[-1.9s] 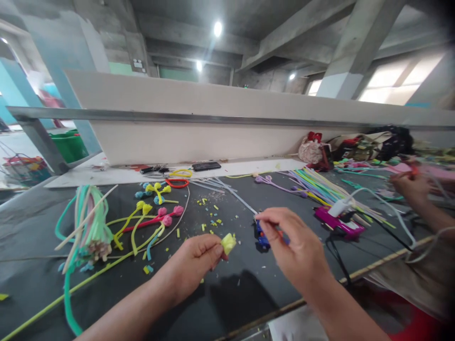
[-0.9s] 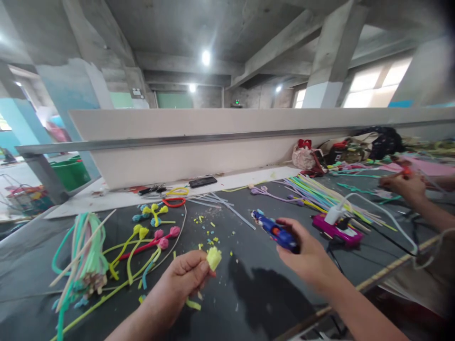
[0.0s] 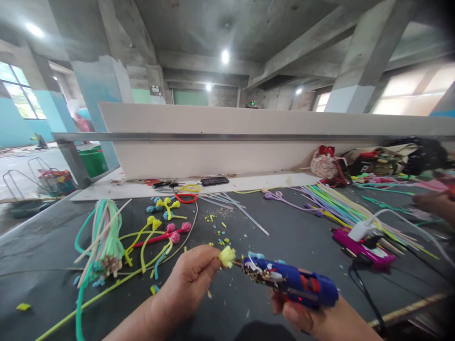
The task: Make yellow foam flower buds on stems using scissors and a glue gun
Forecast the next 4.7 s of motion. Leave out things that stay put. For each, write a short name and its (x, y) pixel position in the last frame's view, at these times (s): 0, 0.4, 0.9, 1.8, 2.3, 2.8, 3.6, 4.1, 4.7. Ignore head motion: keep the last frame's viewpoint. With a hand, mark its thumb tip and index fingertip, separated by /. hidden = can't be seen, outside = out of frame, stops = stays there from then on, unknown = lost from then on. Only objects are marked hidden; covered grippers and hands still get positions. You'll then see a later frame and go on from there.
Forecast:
yellow foam flower bud on stem: (227, 256) (226, 255) (226, 253) (229, 261) (230, 268) (223, 259) (223, 256) (233, 269) (234, 272)
blue hot glue gun: (290, 281) (288, 278) (287, 277) (300, 275) (297, 281) (302, 279) (299, 277) (283, 263) (266, 277)
left hand: (221, 259)/(218, 278) (221, 259)/(216, 277) (219, 259)/(215, 277) (223, 264)/(219, 282) (224, 271)/(217, 287) (219, 264)/(219, 279) (220, 259)/(220, 276) (229, 271)/(230, 290) (235, 278)/(234, 299)
right hand: (280, 305)/(274, 300) (275, 302)/(275, 296) (281, 301)/(264, 270) (299, 298)/(275, 263) (300, 309)/(278, 277) (306, 305)/(275, 263) (304, 302)/(272, 263) (249, 280)/(270, 237) (235, 280)/(269, 241)

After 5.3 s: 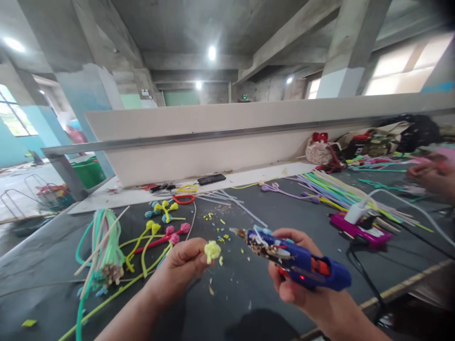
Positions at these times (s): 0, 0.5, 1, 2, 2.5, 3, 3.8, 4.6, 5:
yellow foam flower bud on stem: (212, 251) (222, 267) (223, 267) (220, 290) (225, 277) (227, 274) (215, 266) (216, 256) (217, 253)
blue hot glue gun: (299, 260) (303, 288) (289, 290) (295, 302) (297, 291) (291, 287) (301, 285) (292, 265) (274, 253)
left hand: (213, 256)/(209, 270) (217, 266)/(214, 282) (218, 267)/(213, 283) (225, 291)/(214, 311) (214, 277)/(219, 291) (223, 274)/(215, 293) (215, 271)/(211, 287) (212, 267)/(211, 281) (215, 261)/(212, 275)
right hand: (290, 294)/(278, 241) (294, 332)/(274, 267) (275, 334)/(266, 275) outside/(270, 279) (289, 334)/(272, 272) (284, 321)/(271, 269) (299, 330)/(273, 269) (276, 285)/(277, 247) (284, 271)/(279, 232)

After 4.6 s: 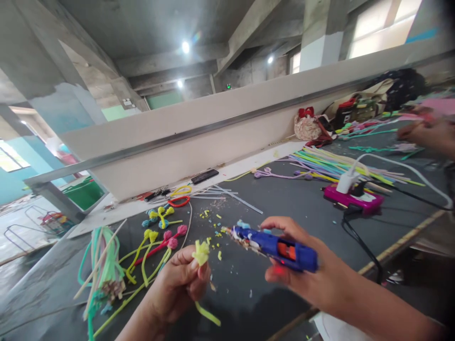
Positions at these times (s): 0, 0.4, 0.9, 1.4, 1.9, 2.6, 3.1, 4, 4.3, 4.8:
yellow foam flower bud on stem: (201, 253) (203, 249) (219, 261) (221, 266) (221, 263) (229, 267) (230, 275) (234, 281) (233, 289) (232, 282)
blue hot glue gun: (274, 247) (267, 237) (264, 247) stops
left hand: (197, 265)/(198, 278) (201, 258)/(201, 272) (214, 265)/(214, 285) (215, 275)/(221, 294) (217, 273)/(221, 294) (224, 277)/(216, 298) (222, 270)/(225, 293) (225, 282)/(225, 301) (223, 288)/(238, 304) (223, 287)/(220, 306)
right hand: (262, 270)/(261, 232) (279, 252)/(271, 216) (226, 279)/(222, 232) (226, 274)/(217, 236) (229, 269)/(218, 241) (229, 272)/(227, 271) (233, 276)/(230, 280) (238, 281)/(230, 278) (244, 293)/(226, 284) (240, 290)/(223, 263)

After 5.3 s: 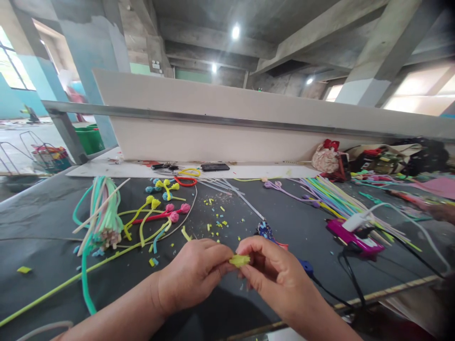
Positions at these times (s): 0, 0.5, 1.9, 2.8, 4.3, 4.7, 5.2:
yellow foam flower bud on stem: (239, 260) (241, 260) (237, 259) (244, 269) (235, 244) (233, 250) (234, 250)
left hand: (230, 266)/(231, 272) (229, 260)/(230, 267) (233, 261)/(221, 277) (236, 273)/(229, 281) (232, 248)/(226, 252) (237, 253)/(234, 259) (237, 243)/(234, 266)
right hand: (240, 264)/(239, 262) (241, 265)/(242, 264) (243, 278)/(234, 255) (243, 273)/(240, 277) (235, 252)/(234, 235) (233, 246)/(236, 246) (236, 247)/(237, 248)

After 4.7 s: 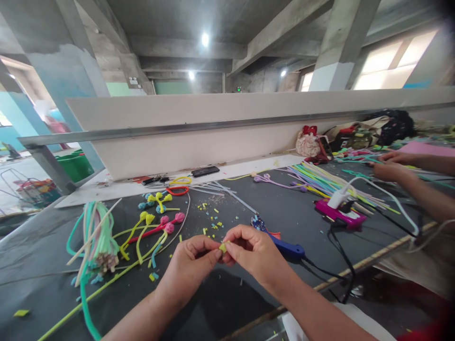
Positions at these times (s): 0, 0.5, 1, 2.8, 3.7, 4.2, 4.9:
yellow foam flower bud on stem: (223, 248) (224, 248) (223, 256) (227, 244) (218, 237) (208, 228) (207, 226)
blue hot glue gun: (277, 243) (277, 243) (277, 243) (277, 243) (277, 243) (263, 237) (282, 246)
left hand: (226, 251)/(226, 257) (225, 240)/(227, 263) (222, 252)/(218, 270) (220, 247)/(218, 258) (217, 242)/(217, 259) (209, 235)/(208, 248) (206, 232)/(205, 246)
right hand: (222, 245)/(226, 244) (225, 245)/(226, 245) (227, 255)/(228, 259) (225, 249)/(226, 237) (233, 245)/(233, 220) (281, 251)/(270, 231) (261, 255)/(258, 253)

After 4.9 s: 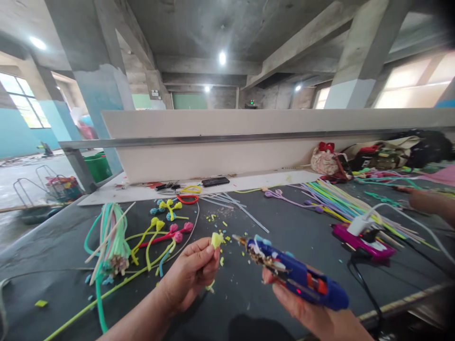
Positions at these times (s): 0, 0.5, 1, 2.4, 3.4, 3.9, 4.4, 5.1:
yellow foam flower bud on stem: (217, 241) (218, 242) (220, 242) (222, 243) (223, 244) (243, 296) (246, 322) (240, 275)
blue hot glue gun: (296, 273) (280, 281) (277, 281) (273, 275) (269, 270) (280, 264) (272, 287) (263, 260)
left hand: (216, 247)/(214, 262) (216, 248)/(219, 259) (218, 249)/(218, 262) (220, 251)/(218, 265) (215, 257)/(217, 265) (243, 298)/(239, 322) (248, 323)/outside (235, 285)/(234, 298)
right hand: (272, 280)/(269, 277) (265, 295)/(264, 271) (261, 290)/(261, 288) (259, 284)/(266, 295) (257, 279)/(261, 282) (254, 280)/(253, 282) (253, 317)/(251, 308) (240, 284)/(238, 267)

